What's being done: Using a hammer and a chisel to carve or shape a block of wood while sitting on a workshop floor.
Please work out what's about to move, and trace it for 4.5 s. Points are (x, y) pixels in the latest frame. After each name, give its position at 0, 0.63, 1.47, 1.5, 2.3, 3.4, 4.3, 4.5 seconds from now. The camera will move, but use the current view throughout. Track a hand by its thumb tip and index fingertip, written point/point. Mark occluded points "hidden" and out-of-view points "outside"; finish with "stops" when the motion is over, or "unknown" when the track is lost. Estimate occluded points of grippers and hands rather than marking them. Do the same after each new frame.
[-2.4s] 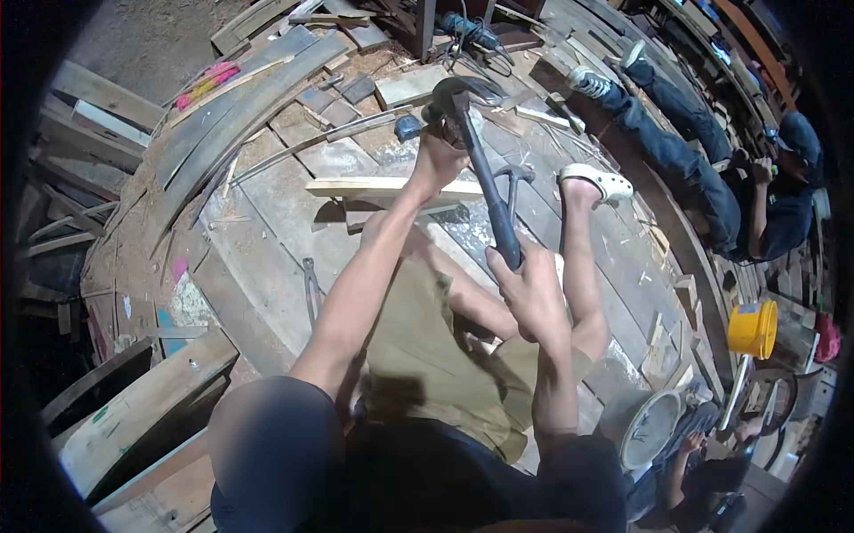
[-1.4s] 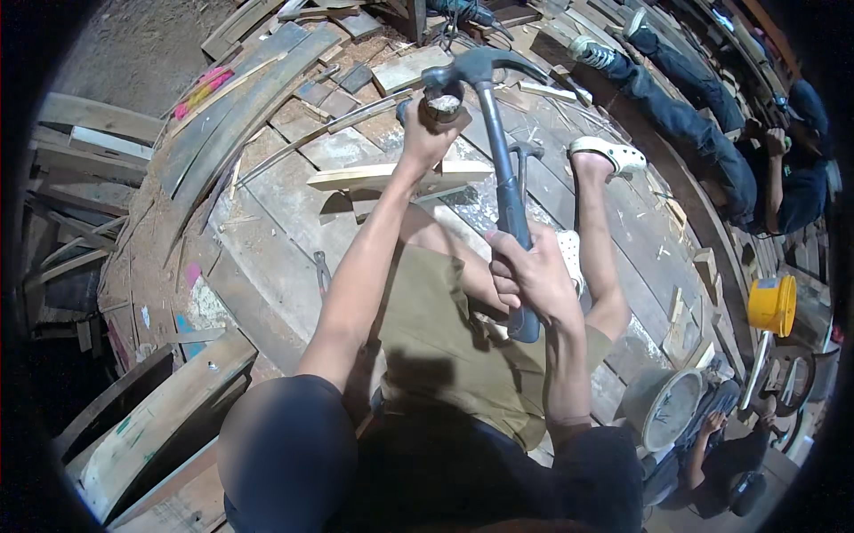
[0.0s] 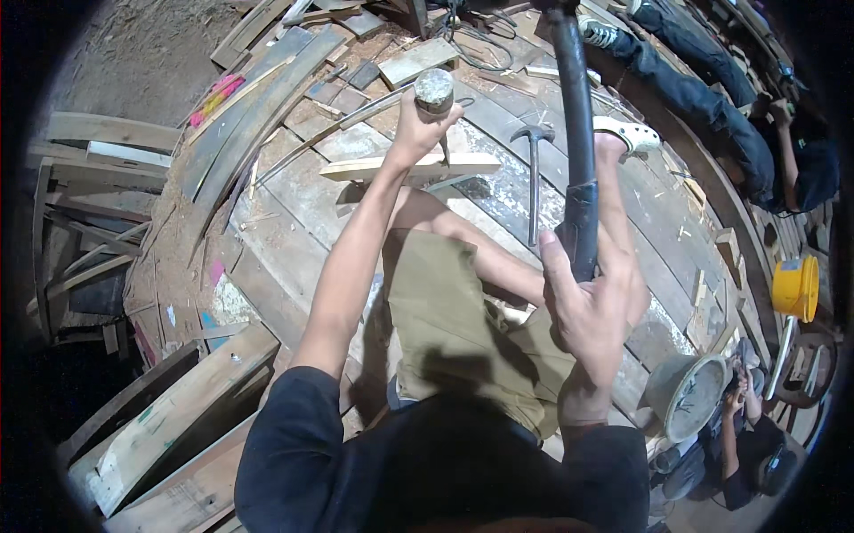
claw hammer with dark grip: (579, 140) (500, 150) (483, 124) (481, 123) (357, 163) (427, 145) (422, 147) (378, 144)
left hand: (465, 108)/(451, 107) (466, 108)/(455, 99) (451, 103)/(447, 98) (450, 103)/(446, 98) (442, 99)/(438, 103) (442, 104)/(438, 115) (442, 105)/(437, 109) (443, 104)/(433, 102)
right hand: (549, 233)/(556, 225) (496, 235)/(497, 242) (492, 210)/(496, 216) (489, 207)/(493, 207) (420, 267)/(430, 234) (450, 237)/(462, 217) (444, 232)/(452, 213) (428, 245)/(445, 215)

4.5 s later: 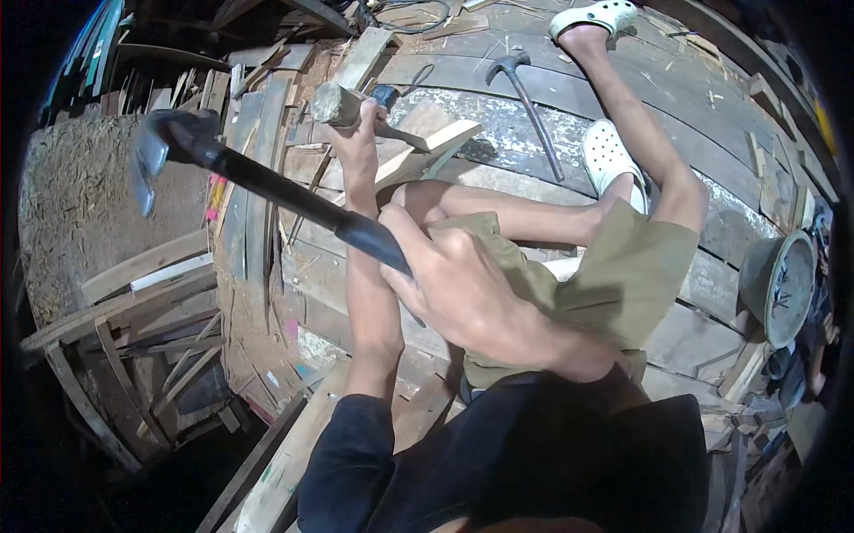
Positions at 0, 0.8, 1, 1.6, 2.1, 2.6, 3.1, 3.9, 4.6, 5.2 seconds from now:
claw hammer with dark grip: (300, 200) (542, 133) (577, 161) (535, 182) (471, 160) (477, 156) (479, 158) (475, 158) (471, 152) (481, 159)
wooden-handled chisel: (364, 120) (367, 118) (364, 113) (350, 86) (341, 88) (306, 122) (344, 128) (354, 122) (349, 107) (375, 109)
left hand: (374, 101)/(366, 104) (376, 96)/(361, 98) (376, 92)/(363, 95) (350, 54)/(349, 63) (336, 61)/(335, 67) (300, 93)/(301, 101) (359, 108)/(349, 111) (363, 100)/(355, 104) (354, 84)/(351, 93) (392, 89)/(379, 92)
right hand: (401, 261)/(401, 224) (546, 215)/(547, 201) (571, 222)/(576, 222) (532, 230)/(539, 230) (484, 197)/(488, 192) (479, 190)/(491, 194) (482, 191)/(491, 192) (479, 191)/(489, 194) (481, 189)/(489, 184) (487, 192)/(502, 194)

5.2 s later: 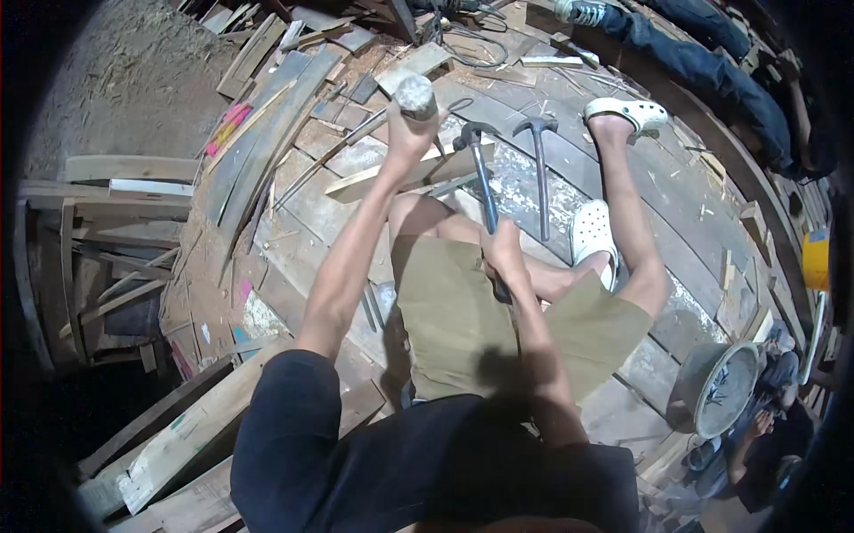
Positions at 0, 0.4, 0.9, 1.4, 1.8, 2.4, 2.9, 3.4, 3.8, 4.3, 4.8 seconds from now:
claw hammer with dark grip: (486, 197) (486, 189) (482, 195) (481, 197) (481, 196) (492, 204) (537, 113) (542, 150) (556, 222) (546, 246) (537, 235)
wooden-handled chisel: (423, 117) (411, 109) (398, 110) (407, 121) (409, 120) (420, 117) (432, 116) (418, 153) (381, 109) (409, 89) (415, 86)
pale wood block: (411, 173) (409, 170) (416, 169) (419, 169) (418, 168) (411, 176) (400, 168) (404, 149) stops
left hand: (445, 107)/(433, 105) (432, 106)/(423, 109) (407, 89)/(404, 94) (422, 106)/(416, 105) (431, 109)/(418, 104) (444, 107)/(430, 103) (455, 110)/(444, 104) (429, 142)/(421, 142) (390, 92)/(385, 99) (423, 79)/(416, 75) (429, 75)/(420, 78)
right hand: (481, 227)/(492, 234) (481, 220)/(490, 227) (482, 231)/(489, 236) (483, 236)/(489, 236) (481, 239)/(489, 234) (489, 232)/(498, 237) (526, 181)/(534, 179) (536, 231)/(546, 228) (548, 264)/(555, 269) (536, 277)/(542, 287) (528, 266)/(532, 271)

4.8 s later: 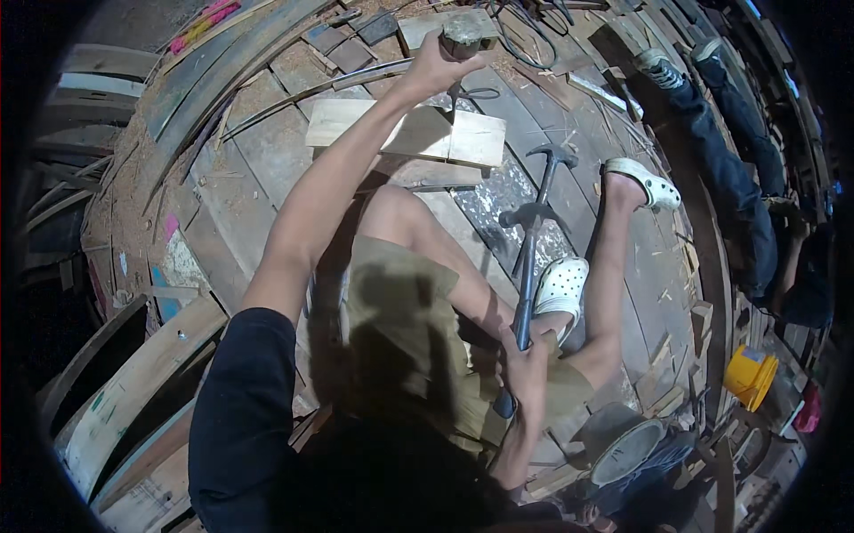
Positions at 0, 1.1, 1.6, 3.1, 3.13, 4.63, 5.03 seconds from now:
claw hammer with dark grip: (524, 296) (513, 304) (520, 307) (627, 431) (632, 427) (466, 155) (469, 153)
wooden-handled chisel: (459, 64) (401, 117) (392, 133) (164, 328) (160, 334) (364, 205) (361, 204)
pale wood block: (407, 132) (411, 148) (406, 150) (406, 150) (406, 150) (392, 132) (398, 131)
left hand: (486, 60)/(470, 56) (434, 106)/(423, 97) (423, 116)/(413, 117) (139, 314)/(138, 313) (129, 316)/(128, 316) (371, 188)/(360, 186) (364, 187)/(358, 185)
right hand: (505, 328)/(505, 329) (495, 332)/(497, 334) (499, 334)/(501, 342) (567, 459)/(565, 462) (575, 457)/(570, 458) (459, 193)/(496, 169) (453, 207)/(496, 162)

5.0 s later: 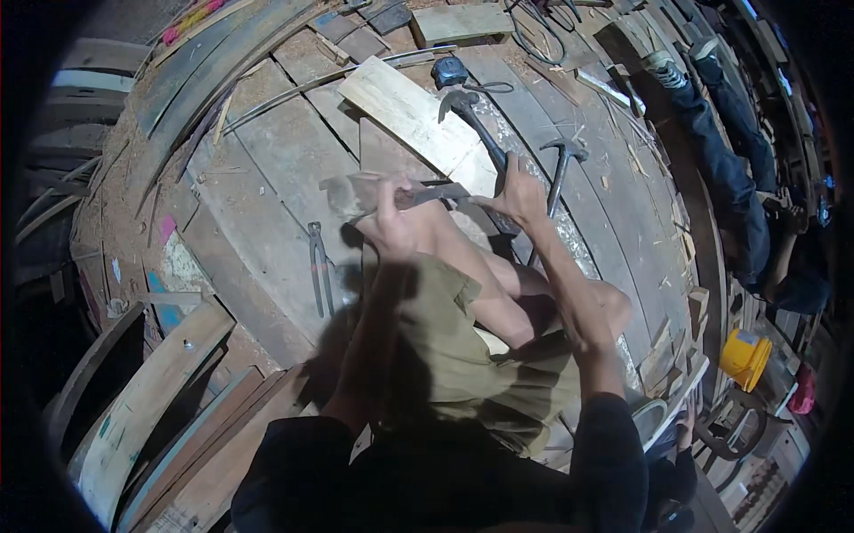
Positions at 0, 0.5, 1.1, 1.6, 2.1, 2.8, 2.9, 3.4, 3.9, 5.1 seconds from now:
claw hammer with dark grip: (490, 147) (489, 134) (538, 174) (558, 249) (554, 247) (554, 247) (553, 247) (553, 248) (575, 244) (575, 204)
wooden-handled chisel: (394, 199) (335, 204) (417, 129) (459, 135) (476, 146) (486, 138) (483, 132) (498, 141) stops
pale wood block: (420, 124) (424, 146) stops
left hand: (396, 181)/(390, 179) (296, 186)/(302, 194) (444, 109)/(436, 112) (488, 130)/(481, 129) (502, 152)/(497, 142) (511, 138)/(503, 134) (512, 142)/(502, 129) (523, 149)/(512, 137) (526, 146)/(515, 124) (529, 148)/(521, 124)
right hand: (475, 200)/(515, 156) (507, 186)/(520, 139) (532, 203)/(540, 199) (546, 268)/(544, 269) (543, 269)/(542, 273) (543, 268)/(540, 271) (543, 268)/(540, 270) (542, 269)/(540, 274) (556, 273)/(556, 275) (562, 265)/(578, 252)

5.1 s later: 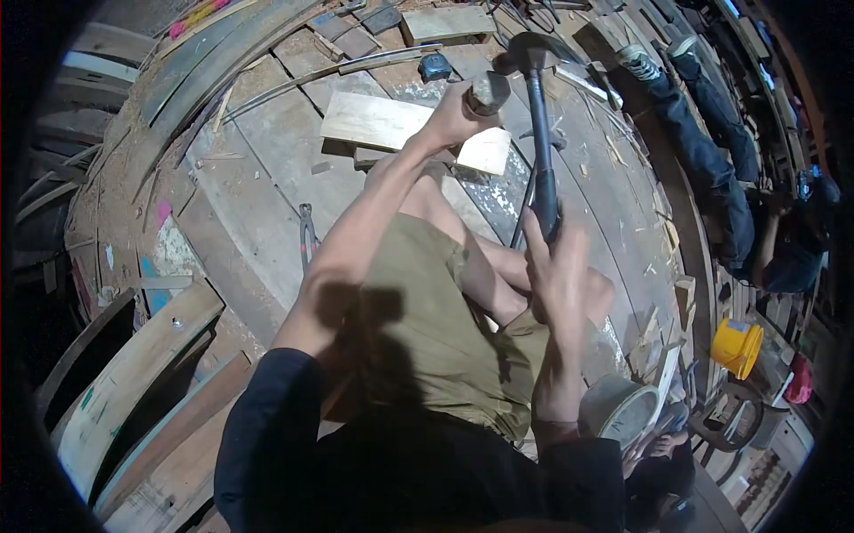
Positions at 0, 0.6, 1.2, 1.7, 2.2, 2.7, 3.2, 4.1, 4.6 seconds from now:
claw hammer with dark grip: (543, 160) (595, 149) (651, 147) (569, 170) (559, 171) (641, 178) (606, 173) (606, 159) (617, 166)
right hand: (535, 214)/(550, 205) (560, 213)/(577, 209) (582, 209)/(584, 213) (542, 228)/(543, 243) (533, 220)/(544, 240) (569, 218)/(570, 220) (564, 213)/(567, 231) (549, 213)/(560, 230) (563, 220)/(561, 236)

